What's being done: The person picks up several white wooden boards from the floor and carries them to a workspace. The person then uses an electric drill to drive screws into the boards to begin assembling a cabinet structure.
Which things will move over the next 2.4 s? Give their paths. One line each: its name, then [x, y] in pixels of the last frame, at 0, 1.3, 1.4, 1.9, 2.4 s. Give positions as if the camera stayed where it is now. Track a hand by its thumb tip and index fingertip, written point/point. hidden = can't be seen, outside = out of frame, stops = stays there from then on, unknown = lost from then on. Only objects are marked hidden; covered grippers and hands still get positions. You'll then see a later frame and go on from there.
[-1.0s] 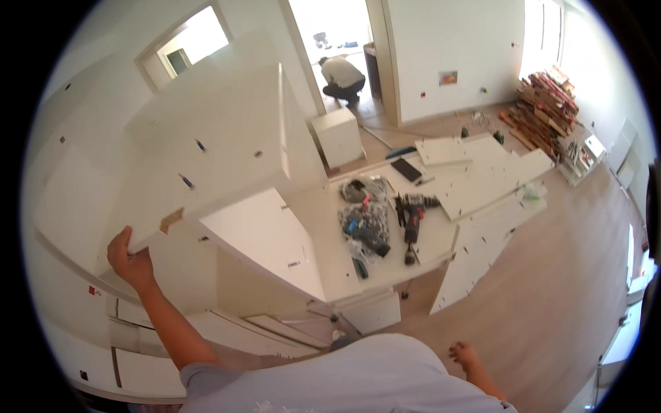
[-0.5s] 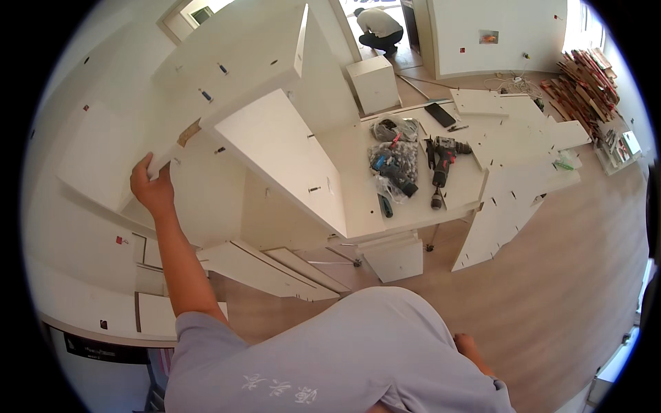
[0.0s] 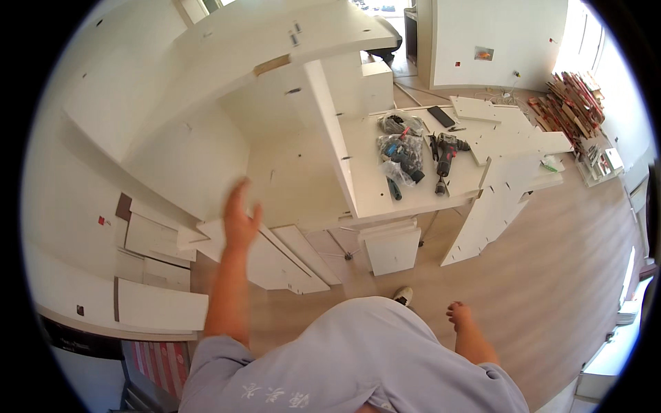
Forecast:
left hand: [259, 209]/[247, 189] [292, 360]/[293, 356] [286, 367]/[288, 364] [304, 326]/[304, 326] [320, 340]/[317, 339]
right hand: [450, 305]/[450, 303] [424, 340]/[426, 337] [431, 352]/[434, 350] [419, 324]/[422, 319] [461, 336]/[461, 336]

